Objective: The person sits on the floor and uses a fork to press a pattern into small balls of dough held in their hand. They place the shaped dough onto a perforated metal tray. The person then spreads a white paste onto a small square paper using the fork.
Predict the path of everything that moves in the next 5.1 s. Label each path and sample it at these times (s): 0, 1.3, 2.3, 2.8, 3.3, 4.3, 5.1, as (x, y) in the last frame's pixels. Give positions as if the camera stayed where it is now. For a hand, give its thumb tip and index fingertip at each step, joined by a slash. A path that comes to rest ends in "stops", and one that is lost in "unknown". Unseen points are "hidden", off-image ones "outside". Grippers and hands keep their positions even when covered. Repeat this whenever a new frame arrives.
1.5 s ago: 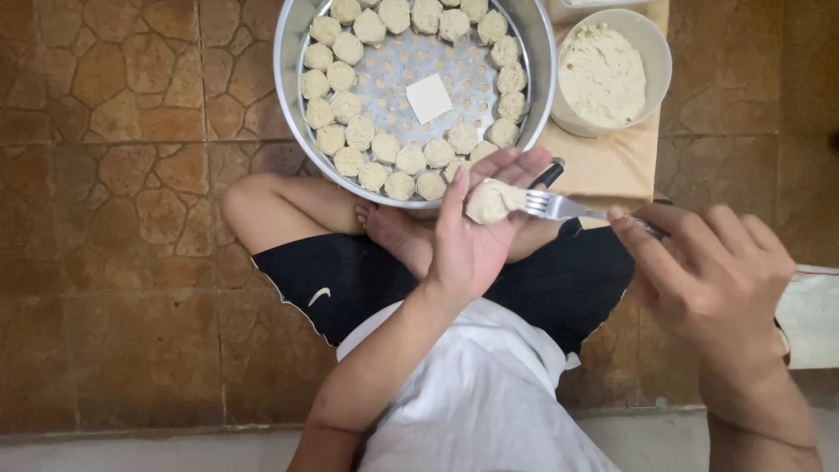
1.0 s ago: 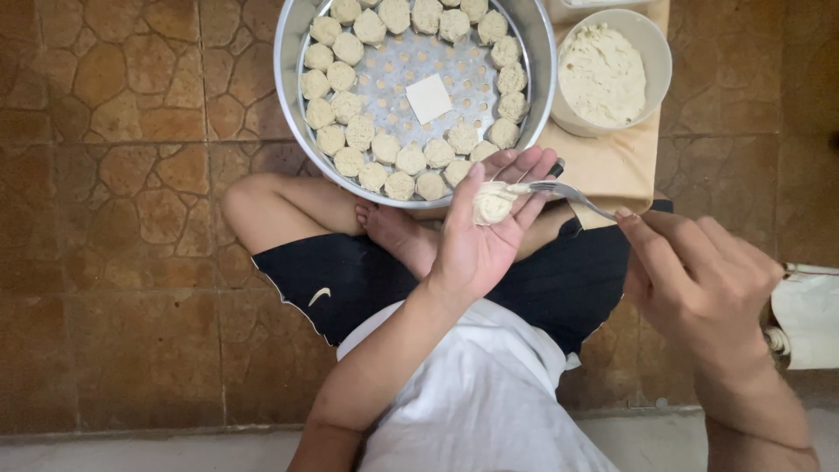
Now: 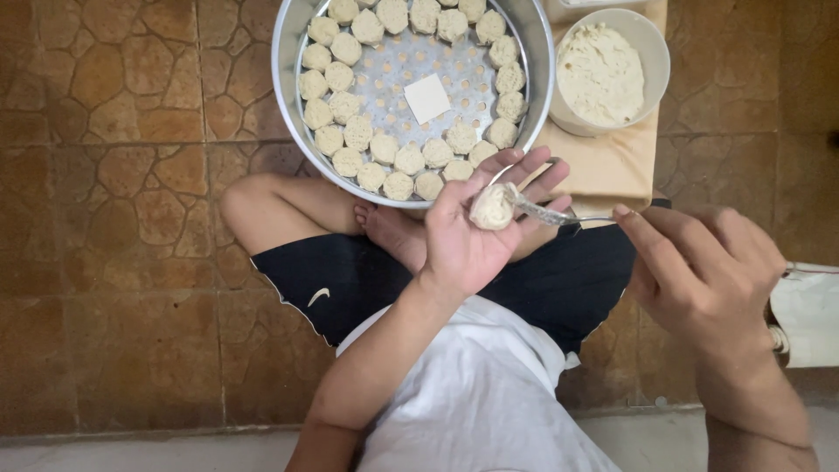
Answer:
metal fork: (583, 219) (589, 213) (561, 221) stops
left hand: (482, 178)/(518, 159) (481, 172)/(506, 161) (479, 165)/(516, 161) (472, 164)/(508, 157) (469, 165)/(502, 160) (459, 165)/(510, 166) (475, 170)/(493, 150)
right hand: (650, 212)/(619, 212) (652, 218)/(618, 206) (629, 214)/(578, 210) (631, 224)/(576, 211) (639, 220)/(581, 219) (617, 213)/(573, 210) (636, 226)/(577, 216)

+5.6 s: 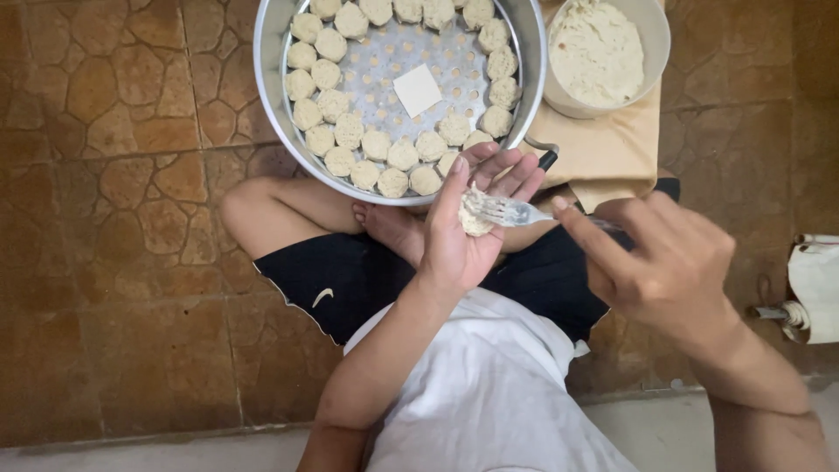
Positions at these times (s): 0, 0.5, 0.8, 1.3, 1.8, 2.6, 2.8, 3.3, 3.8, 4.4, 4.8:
metal fork: (547, 216) (548, 216) (555, 215) (554, 218) (562, 225) (547, 238) (556, 228) (565, 220) (569, 217) (565, 227) (573, 229)
small dough ball: (476, 212) (474, 208) (473, 209) (464, 205) (468, 206) (458, 216) (460, 216) (466, 215) stops
left hand: (461, 161)/(491, 151) (456, 159)/(487, 149) (454, 158)/(485, 151) (436, 153)/(479, 133) (450, 159)/(474, 144) (429, 164)/(465, 148) (430, 163)/(473, 147) (443, 165)/(481, 147) (458, 164)/(492, 153) (437, 163)/(486, 154) (443, 160)/(483, 153)
right hand: (599, 209)/(551, 204) (594, 201)/(555, 202) (615, 211)/(565, 205) (607, 208)/(560, 201) (630, 222)/(578, 214) (608, 232)/(557, 223) (621, 225)/(568, 217) (641, 211)/(581, 209) (618, 229)/(583, 206) (632, 220)/(574, 211) (625, 226)/(588, 216)

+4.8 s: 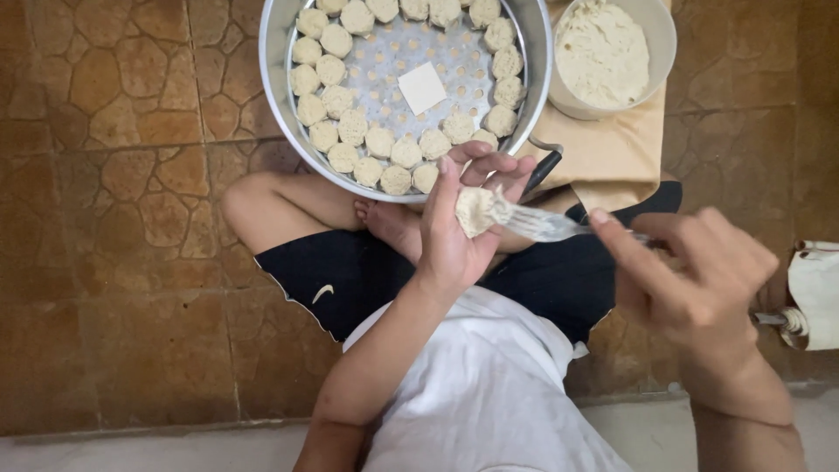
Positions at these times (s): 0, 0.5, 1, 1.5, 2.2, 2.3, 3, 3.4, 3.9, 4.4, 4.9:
metal fork: (575, 229) (554, 235) (558, 225) (569, 224) (558, 224) (549, 226) (553, 214) (584, 209) (567, 223) (551, 234) (568, 229)
left hand: (447, 159)/(487, 153) (438, 162)/(483, 152) (433, 170)/(477, 138) (460, 172)/(468, 137) (466, 174)/(474, 149) (470, 176)/(480, 151) (456, 167)/(483, 147) (443, 162)/(474, 140) (453, 163)/(473, 141) (456, 162)/(470, 141) (448, 160)/(467, 138)
right hand: (628, 227)/(591, 217) (609, 234)/(564, 223) (617, 223)/(568, 212) (636, 221)/(585, 210) (629, 219)/(572, 212) (632, 222)/(568, 213) (600, 209)/(562, 199) (639, 209)/(597, 199) (641, 219)/(580, 211) (623, 229)/(559, 218) (647, 216)/(580, 216)

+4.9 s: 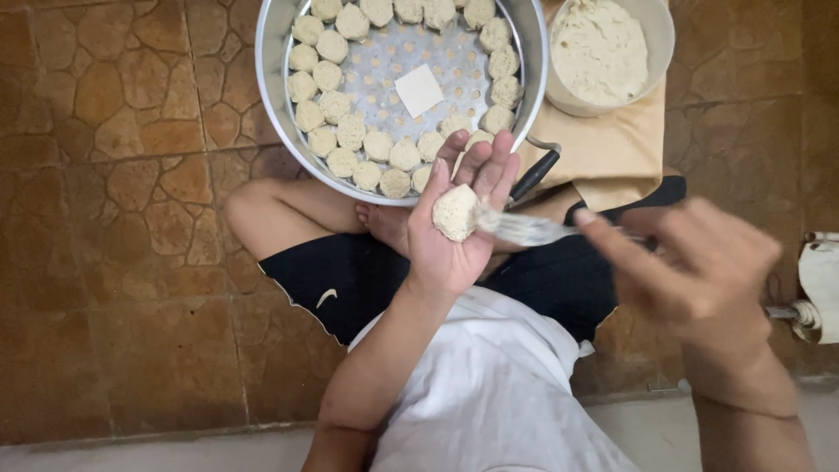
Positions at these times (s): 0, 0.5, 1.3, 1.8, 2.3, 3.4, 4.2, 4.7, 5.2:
metal fork: (565, 231) (562, 217) (543, 226) (547, 225) (552, 218) (545, 219) (541, 218) (565, 214) (544, 227)
left hand: (443, 164)/(462, 141) (436, 157)/(473, 127) (466, 177)/(468, 145) (466, 178)/(467, 141) (431, 155)/(494, 129) (470, 176)/(473, 144) (466, 175)/(470, 144) (428, 167)/(475, 123) (467, 173)/(475, 147)
right hand: (645, 216)/(577, 217) (642, 218)/(572, 204) (601, 223)/(551, 216) (612, 223)/(558, 212) (611, 214)/(564, 204) (598, 210)/(554, 205) (582, 211)/(549, 205) (619, 211)/(575, 202) (597, 222)/(550, 214)

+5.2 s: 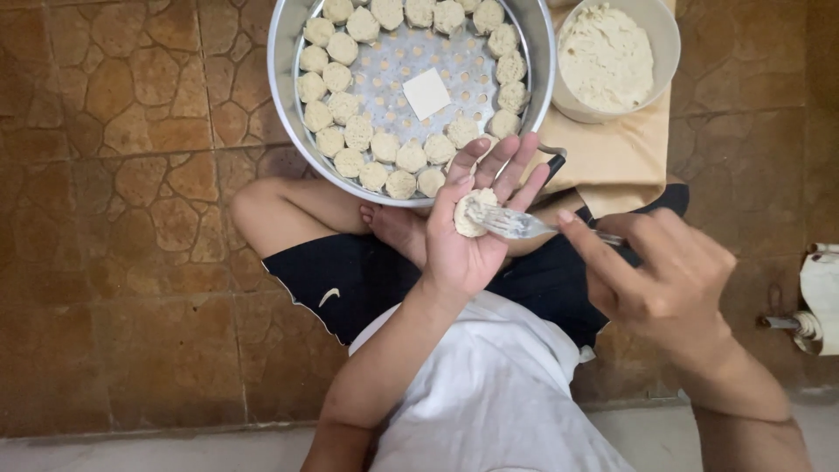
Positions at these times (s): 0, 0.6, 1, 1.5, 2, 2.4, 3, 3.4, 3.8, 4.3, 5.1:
metal fork: (551, 229) (554, 227) (568, 224) (557, 221) (564, 219) (540, 203) (545, 204) (531, 210) (540, 202) (551, 197) (534, 204)
small dough ball: (475, 212) (472, 214) (468, 213) (468, 215) (460, 214) (464, 212) (464, 214) (465, 215) (464, 216) (466, 218) (460, 222)
left hand: (475, 175)/(484, 150) (470, 177)/(482, 149) (469, 175)/(479, 145) (473, 179)/(484, 147) (462, 177)/(473, 143) (460, 175)/(477, 142) (470, 184)/(478, 140) (472, 185)/(483, 142) (469, 184)/(477, 141) (468, 184)/(481, 142) (464, 194)/(479, 140)
right hand: (604, 225)/(557, 217) (614, 222)/(563, 215) (632, 221)/(579, 214) (620, 214)/(568, 210) (627, 219)/(575, 213) (593, 204)/(560, 198) (603, 209)/(570, 203) (599, 218)/(558, 211) (604, 202)/(556, 196) (611, 200)/(572, 194) (603, 209)/(556, 198)

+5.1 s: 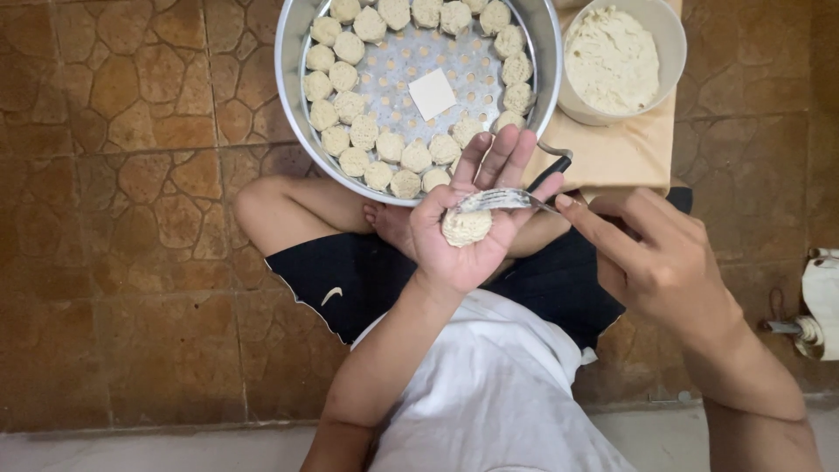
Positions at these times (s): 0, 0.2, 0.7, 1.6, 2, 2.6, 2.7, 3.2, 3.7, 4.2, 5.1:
metal fork: (540, 205) (545, 208) (569, 212) (569, 228) (587, 230) (567, 232) (574, 223) (597, 217) (546, 235) (563, 230) (569, 223)
left hand: (470, 194)/(485, 141) (464, 191)/(481, 139) (464, 195)/(480, 137) (454, 177)/(472, 140) (454, 185)/(459, 130) (437, 168)/(472, 122) (455, 163)/(491, 126) (457, 166)/(479, 133) (468, 171)/(483, 143) stops
right hand: (609, 210)/(562, 199) (609, 216)/(565, 202) (651, 216)/(589, 206) (638, 227)/(588, 218) (645, 224)/(611, 223) (633, 234)/(584, 222) (645, 231)/(592, 213) (667, 224)/(624, 210) (620, 250)/(565, 228) (621, 240)/(584, 221) (625, 232)/(593, 214)

